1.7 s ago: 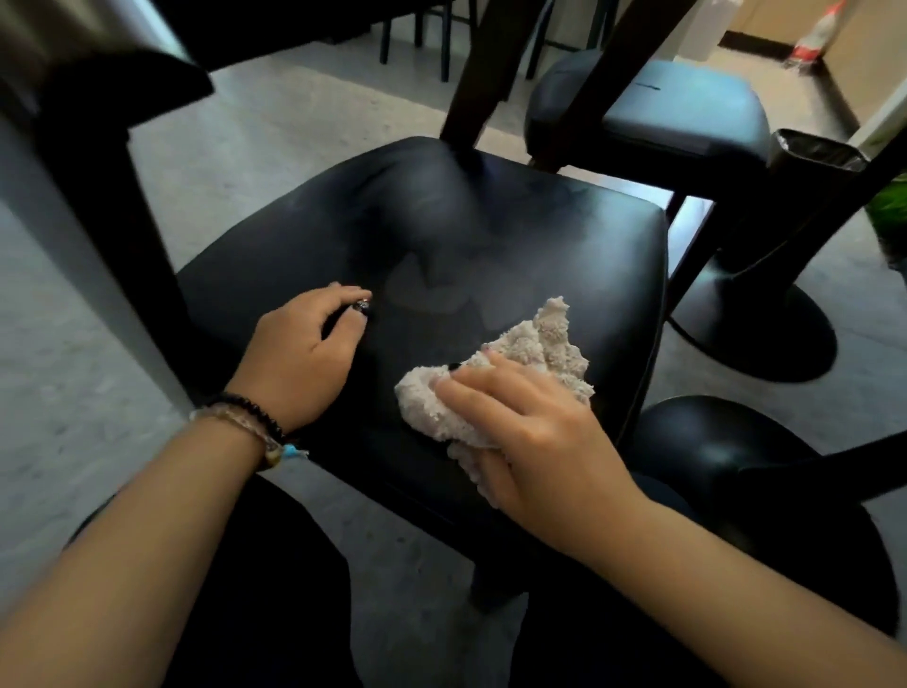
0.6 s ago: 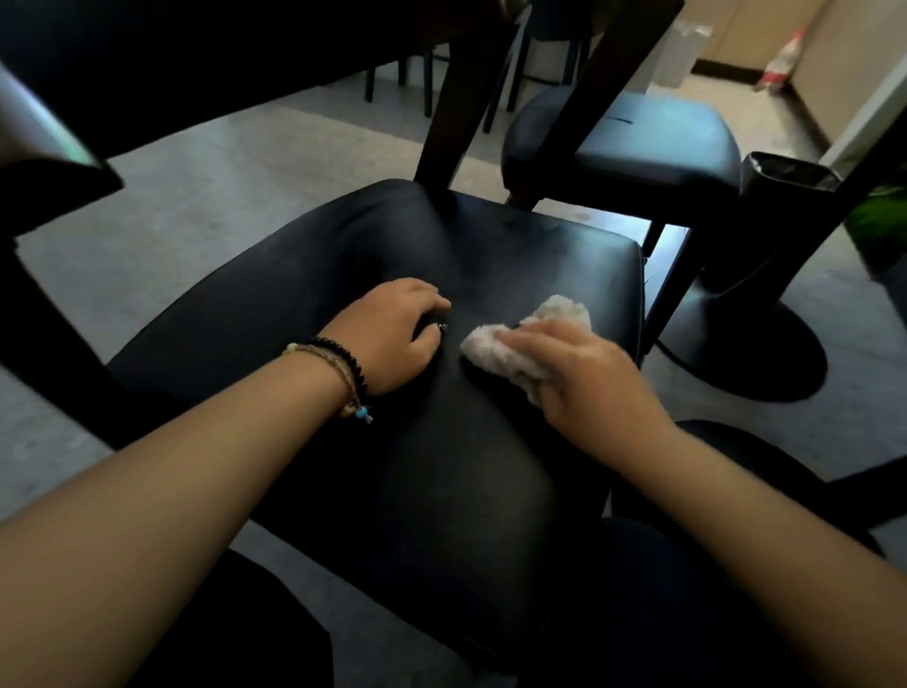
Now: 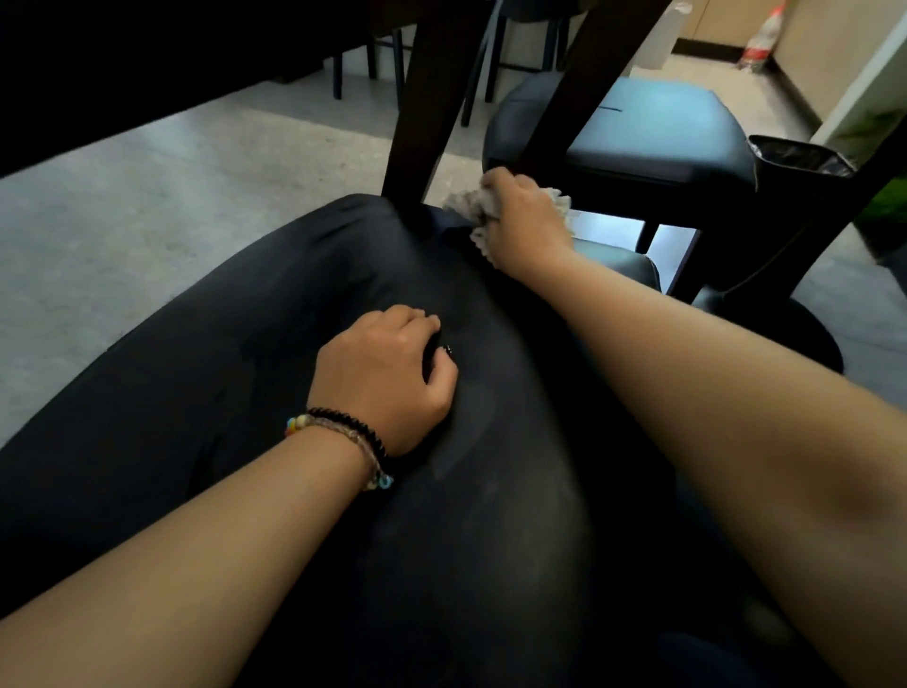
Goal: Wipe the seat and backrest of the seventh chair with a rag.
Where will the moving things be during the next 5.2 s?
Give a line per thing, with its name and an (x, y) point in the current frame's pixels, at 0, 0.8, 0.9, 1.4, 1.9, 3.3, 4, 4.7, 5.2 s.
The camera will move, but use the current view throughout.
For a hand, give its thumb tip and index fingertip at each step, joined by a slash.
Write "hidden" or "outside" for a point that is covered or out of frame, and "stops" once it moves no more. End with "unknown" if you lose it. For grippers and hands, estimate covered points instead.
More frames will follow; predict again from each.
light grey fluffy rag: (489, 216) (553, 229) (594, 240) (566, 249) (553, 313) (402, 380) (377, 235) (299, 331) (186, 370)
left hand: (445, 350)/(437, 325) (441, 350)/(434, 325) (441, 349)/(436, 324) (439, 351)/(433, 326) (440, 348)/(433, 323) (222, 502)/(229, 429) (204, 508)/(165, 414) (197, 511)/(150, 416) outside
right hand: (493, 223)/(488, 187) (539, 214)/(524, 217) (580, 228)/(560, 226) (578, 245)/(559, 219) (582, 340)/(549, 292) (412, 404)/(369, 344) (367, 213)/(374, 199) (260, 391)/(212, 373) (218, 348)/(77, 283)

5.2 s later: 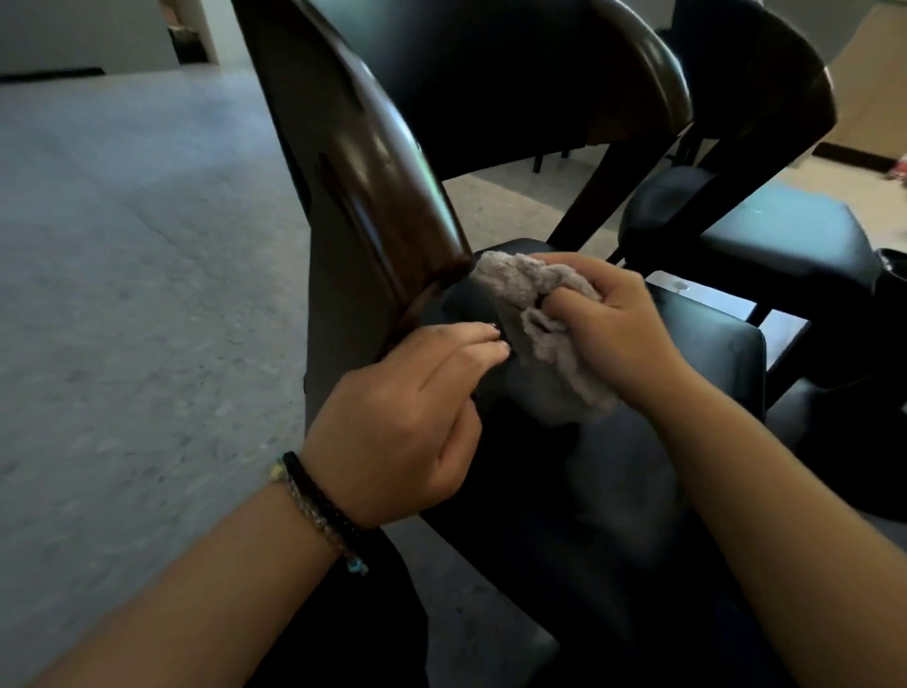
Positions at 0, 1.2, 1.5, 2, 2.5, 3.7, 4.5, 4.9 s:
light grey fluffy rag: (536, 309) (702, 433) (691, 441) (684, 453) (679, 460) (766, 60) (374, 107) (377, 112)
left hand: (464, 383)/(501, 337) (624, 388)/(607, 345) (611, 382)/(620, 325) (589, 376)/(627, 348) (555, 390)/(605, 384) (559, 99)/(649, 117) (422, 141)/(463, 201) (407, 207)/(430, 248)
right hand: (547, 304)/(515, 264) (657, 470)/(648, 402) (634, 473)/(644, 408) (633, 483)/(639, 418) (633, 490)/(632, 420) (693, 58)/outside (376, 78)/(417, 147) (370, 86)/(421, 137)

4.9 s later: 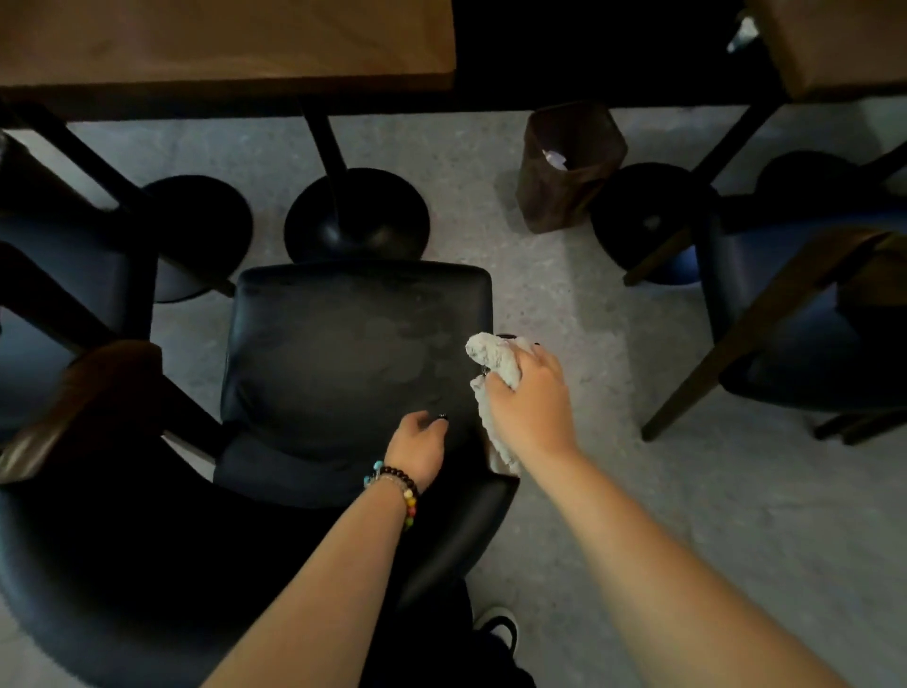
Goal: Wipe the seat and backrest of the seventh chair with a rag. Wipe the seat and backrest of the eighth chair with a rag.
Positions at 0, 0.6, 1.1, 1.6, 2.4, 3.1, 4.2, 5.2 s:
light grey fluffy rag: (493, 376) (504, 442) (506, 372) (490, 296) (475, 242) outside outside outside
black padded chair with wooden arms: (347, 397) (347, 398) (344, 368) (337, 328) (334, 313) stops
left hand: (443, 417)/(428, 414) (469, 429)/(464, 449) (457, 372)/(441, 410) (444, 312)/(429, 347) (381, 278)/(386, 278) outside outside outside
right hand: (497, 374)/(494, 348) (475, 454)/(494, 418) (471, 392)/(484, 367) (456, 315)/(470, 293) (441, 251)/(486, 229) outside outside outside

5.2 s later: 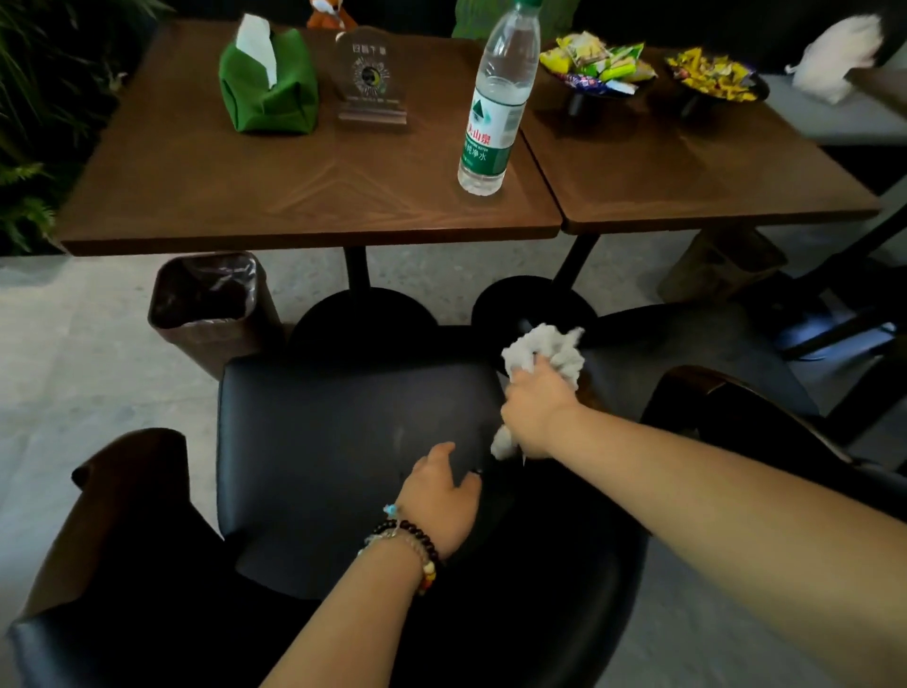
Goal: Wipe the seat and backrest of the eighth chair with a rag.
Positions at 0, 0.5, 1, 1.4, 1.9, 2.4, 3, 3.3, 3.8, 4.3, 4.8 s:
light grey fluffy rag: (543, 362) (558, 386) (553, 419) (595, 479) (573, 579) (487, 641) (124, 526) (184, 506) (208, 493) (208, 529) (120, 607)
left hand: (473, 466)/(450, 434) (488, 464)/(471, 435) (490, 482)/(470, 446) (468, 589)/(450, 517) (404, 621)/(387, 542) (275, 616)/(263, 529) (48, 495)/(92, 491) (114, 472)/(139, 488) (131, 474)/(140, 502) (131, 473)/(143, 506) (141, 483)/(141, 509)
right hand: (521, 431)/(514, 406) (564, 397)/(565, 401) (549, 450)/(563, 450) (546, 542)/(576, 531) (515, 614)/(564, 631) (425, 640)/outside (127, 521)/(127, 552) (162, 524)/(198, 522) (172, 514)/(210, 528) (187, 561)/(200, 586) (79, 636)/(118, 621)

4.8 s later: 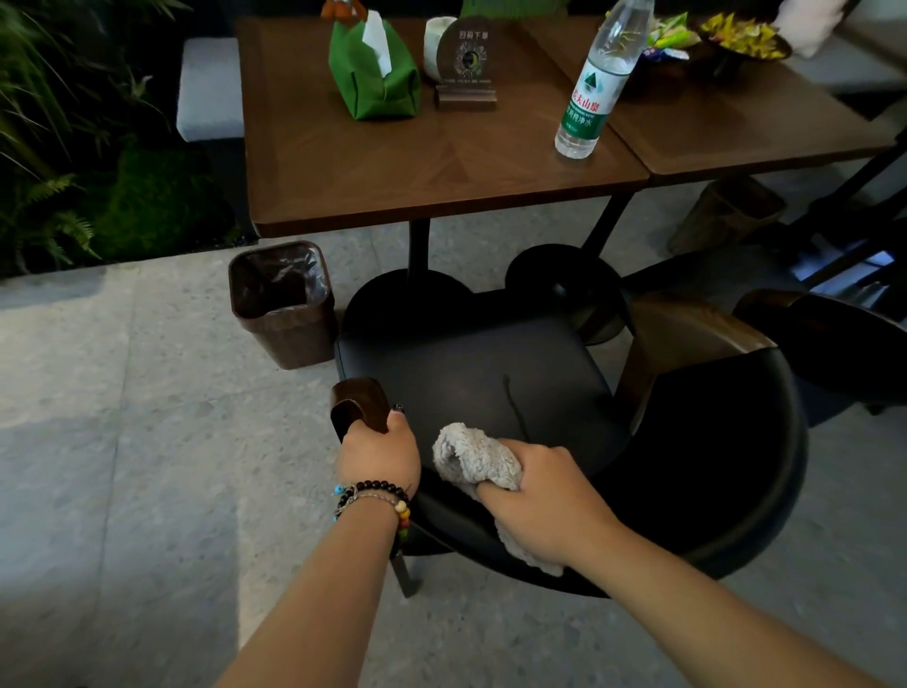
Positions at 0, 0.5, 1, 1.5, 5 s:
light grey fluffy rag: (479, 465) (483, 461) (489, 463) (523, 485) (524, 563)
left hand: (388, 411)/(379, 436) (414, 419)/(348, 377) (440, 395)/(441, 367) (440, 442)/(469, 457) (376, 414)/(392, 442)
right hand: (473, 479)/(467, 481) (475, 481)/(475, 478) (483, 487)/(490, 486) (510, 494)/(528, 489) (505, 587)/(486, 559)

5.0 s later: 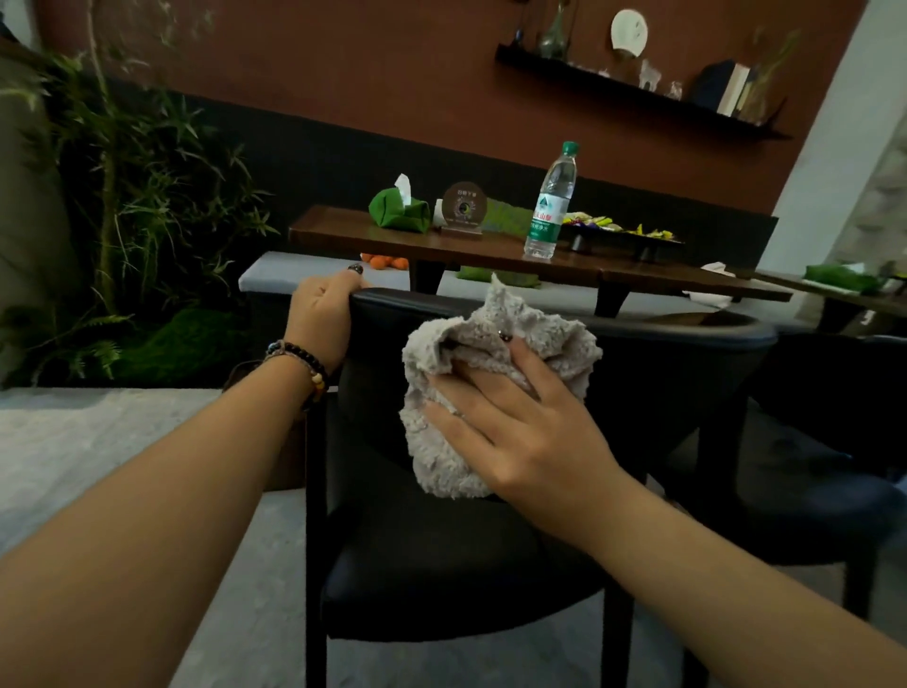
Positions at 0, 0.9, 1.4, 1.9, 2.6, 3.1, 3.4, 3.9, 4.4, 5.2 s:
light grey fluffy rag: (489, 376) (750, 383) (754, 366) (781, 327) (751, 398) (701, 399) (636, 365) (518, 399) (452, 391) (567, 347)
left hand: (355, 279)/(365, 299) (678, 298)/(660, 320) (686, 304)/(664, 335) (694, 306)/(656, 341) (707, 304)/(622, 349) (625, 350)/(616, 298) (498, 420)/(471, 349) (404, 500)/(393, 444) (378, 495)/(407, 473) (417, 441)/(461, 428)
right hand: (467, 403)/(446, 391) (700, 395)/(811, 345) (743, 363)/(785, 342) (747, 324)/(746, 332) (716, 385)/(761, 370) (674, 399)/(713, 363) (554, 392)/(568, 347) (500, 408)/(480, 397) (423, 395)/(419, 385) (498, 405)/(494, 365)

